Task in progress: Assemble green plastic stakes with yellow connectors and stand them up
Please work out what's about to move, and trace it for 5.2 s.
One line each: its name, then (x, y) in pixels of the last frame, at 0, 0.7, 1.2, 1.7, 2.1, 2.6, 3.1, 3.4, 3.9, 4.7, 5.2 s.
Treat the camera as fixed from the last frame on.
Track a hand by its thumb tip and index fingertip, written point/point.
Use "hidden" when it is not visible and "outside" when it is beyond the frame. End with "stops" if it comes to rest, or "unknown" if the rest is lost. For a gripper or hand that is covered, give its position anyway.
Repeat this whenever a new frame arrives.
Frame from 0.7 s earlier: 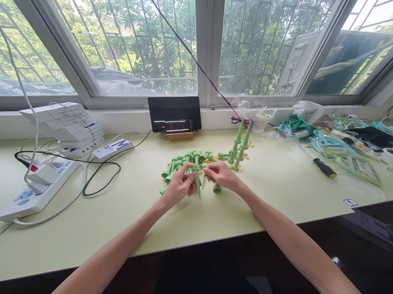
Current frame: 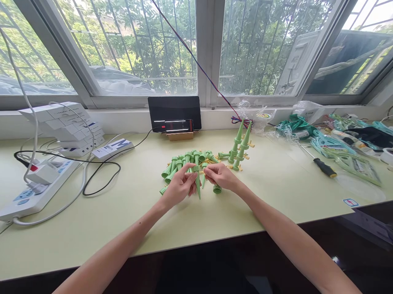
right hand: (203, 170)/(212, 180) (201, 172)/(204, 176) (202, 171)/(204, 176) (202, 172)/(208, 180) (201, 173)/(205, 180) (202, 170)/(209, 181) (202, 170)/(208, 180) (201, 172)/(203, 177) (202, 170)/(204, 175) (202, 172)/(204, 178) (203, 171)/(210, 181)

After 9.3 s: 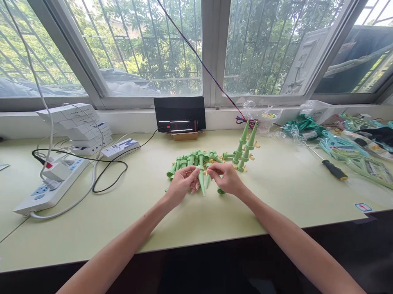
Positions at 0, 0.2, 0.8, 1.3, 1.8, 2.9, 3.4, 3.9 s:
green plastic stake: (201, 180) (202, 181) (200, 179) (199, 178) (199, 178) (198, 178) (204, 192) (206, 198)
yellow plastic connector: (206, 171) (206, 172) (205, 171) (204, 171) (204, 172) (202, 174) (210, 183) (211, 191)
left hand: (201, 169)/(200, 174) (201, 170)/(200, 173) (201, 168)/(200, 178) (201, 168)/(202, 179) (202, 168)/(203, 178) (200, 168)/(196, 167) (208, 182)/(208, 179) (209, 184)/(210, 185)
right hand: (208, 171)/(209, 177) (208, 171)/(209, 178) (207, 172)/(208, 178) (207, 172)/(207, 177) (206, 172)/(207, 177) (214, 162)/(212, 165) (218, 164)/(217, 165) (216, 167)/(215, 168)

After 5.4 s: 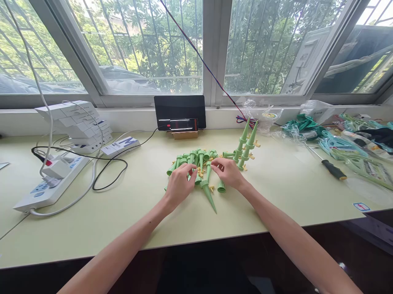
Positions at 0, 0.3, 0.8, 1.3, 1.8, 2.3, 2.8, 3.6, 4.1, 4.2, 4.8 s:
left hand: (197, 171)/(198, 171) (196, 171)/(198, 172) (197, 172)/(199, 173) (198, 172)/(199, 173) (200, 173)/(201, 174) (200, 174)/(201, 175) (199, 174)/(202, 175) (204, 175)/(205, 175) (203, 175)/(205, 177) (203, 174)/(206, 176) (201, 171)/(203, 176)
right hand: (212, 166)/(210, 167) (207, 167)/(204, 167) (209, 169)/(204, 169) (204, 171)/(200, 171) (205, 173)/(201, 174) (210, 171)/(203, 172) (210, 167)/(203, 167) (203, 172)/(208, 171) (203, 173)/(208, 174) (203, 174)/(209, 174) (203, 173)/(204, 174)

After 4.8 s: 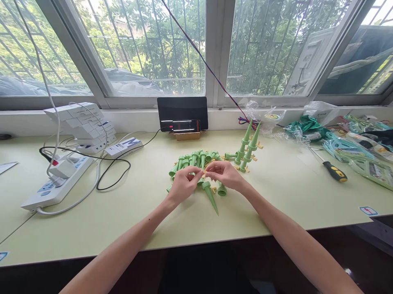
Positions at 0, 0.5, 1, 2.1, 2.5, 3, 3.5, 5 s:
green plastic stake: (210, 195) (210, 195) (210, 195) (203, 178) stops
yellow plastic connector: (214, 190) (214, 190) (214, 190) (205, 171) stops
small yellow connector piece: (204, 172) (210, 167) (211, 167) (210, 167) (209, 168) stops
left hand: (203, 172)/(205, 177) (207, 178)/(206, 179) (209, 185)/(207, 184) (200, 170)/(200, 170) (200, 170)/(200, 170) (201, 171)/(201, 170) (202, 171)/(202, 168) (202, 171)/(204, 168)
right hand: (205, 174)/(206, 175) (209, 168)/(212, 172) (211, 167)/(213, 170) (213, 165)/(215, 168) (211, 167)/(213, 169) (209, 169)/(210, 169) stops

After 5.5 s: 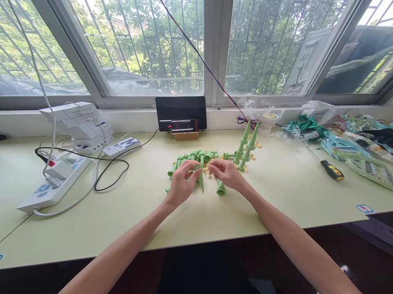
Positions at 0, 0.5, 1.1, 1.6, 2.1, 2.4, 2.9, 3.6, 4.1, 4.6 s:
right hand: (209, 167)/(209, 171) (208, 170)/(209, 175) (207, 171)/(207, 170) (208, 169)/(212, 178) (206, 172)/(207, 170) (206, 172)/(209, 174) (208, 169)/(213, 180) (208, 170)/(208, 171) (208, 169)/(210, 175) (208, 168)/(213, 178)

